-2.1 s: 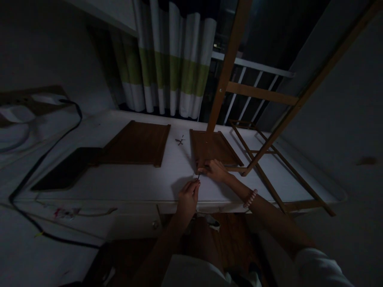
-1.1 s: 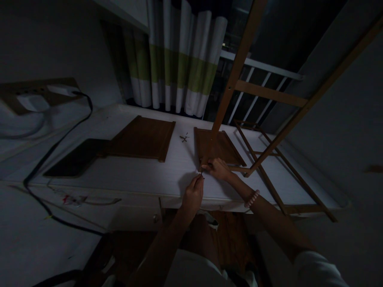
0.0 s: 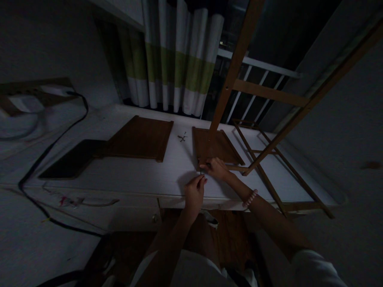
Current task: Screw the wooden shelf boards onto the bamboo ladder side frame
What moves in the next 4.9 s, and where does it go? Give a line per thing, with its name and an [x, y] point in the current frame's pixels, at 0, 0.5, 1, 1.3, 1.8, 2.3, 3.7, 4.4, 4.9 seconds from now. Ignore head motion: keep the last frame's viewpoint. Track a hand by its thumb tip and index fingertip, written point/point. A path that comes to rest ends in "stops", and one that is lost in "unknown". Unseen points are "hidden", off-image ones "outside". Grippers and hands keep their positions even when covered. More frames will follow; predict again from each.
bamboo ladder side frame: [269, 93] [270, 94] [269, 94] [269, 95] [269, 94] [269, 94] [269, 95] [272, 94] [278, 95]

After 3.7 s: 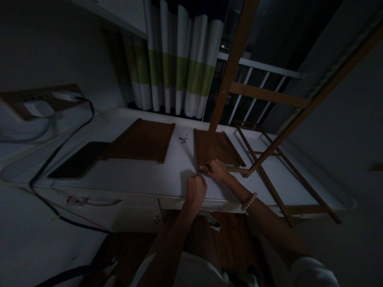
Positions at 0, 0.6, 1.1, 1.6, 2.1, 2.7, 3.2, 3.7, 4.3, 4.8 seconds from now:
bamboo ladder side frame: [269, 96] [271, 95] [277, 96] [277, 95] [274, 95] [271, 96] [269, 96] [269, 102] [264, 101] [264, 98]
left hand: [203, 178]/[205, 183] [204, 177]/[205, 182] [203, 177]/[206, 180] [202, 173]/[204, 179] [202, 173]/[203, 177] [201, 173]/[202, 175] [203, 172]/[207, 176] stops

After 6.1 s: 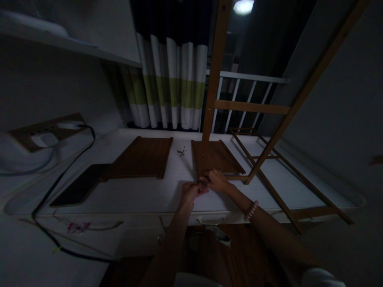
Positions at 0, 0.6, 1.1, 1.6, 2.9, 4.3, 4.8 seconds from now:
bamboo ladder side frame: [253, 108] [253, 108] [252, 107] [253, 107] [257, 104] [263, 106] [294, 122]
left hand: [202, 185]/[204, 186] [202, 182]/[203, 184] [202, 184]/[203, 187] [187, 182]/[189, 178] [200, 176]/[200, 178] [203, 175]/[205, 168] [202, 176]/[207, 173]

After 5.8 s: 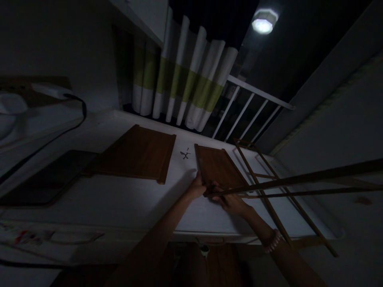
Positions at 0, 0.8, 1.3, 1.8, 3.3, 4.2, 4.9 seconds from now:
bamboo ladder side frame: [338, 182] [292, 137] [285, 141] [279, 139] [281, 131] [278, 132] [277, 132]
left hand: [211, 186]/[209, 172] [209, 185]/[213, 183] [209, 184]/[210, 184] [211, 184]/[207, 186] [218, 201]/[216, 203] [217, 200]/[217, 201] [215, 196]/[214, 202]

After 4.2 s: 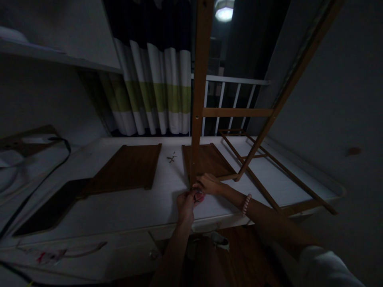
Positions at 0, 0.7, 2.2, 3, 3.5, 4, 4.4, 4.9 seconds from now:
left hand: [197, 191]/[198, 192] [194, 188]/[195, 193] [194, 199]/[198, 201] [198, 198]/[199, 203] [198, 199]/[201, 197] [194, 200]/[197, 198] [198, 202]/[198, 207] [196, 202]/[196, 206]

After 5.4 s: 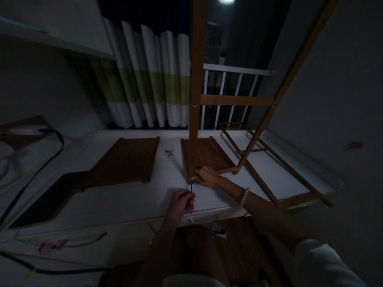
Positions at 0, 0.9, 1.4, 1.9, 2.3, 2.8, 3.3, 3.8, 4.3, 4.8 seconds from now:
left hand: [194, 194]/[194, 198] [194, 189]/[197, 189] [196, 191]/[195, 190] [197, 191]/[198, 191] [198, 190]/[197, 191] [195, 190]/[194, 189] [195, 188]/[195, 188] [197, 189]/[196, 189] [197, 184]/[199, 191] unknown

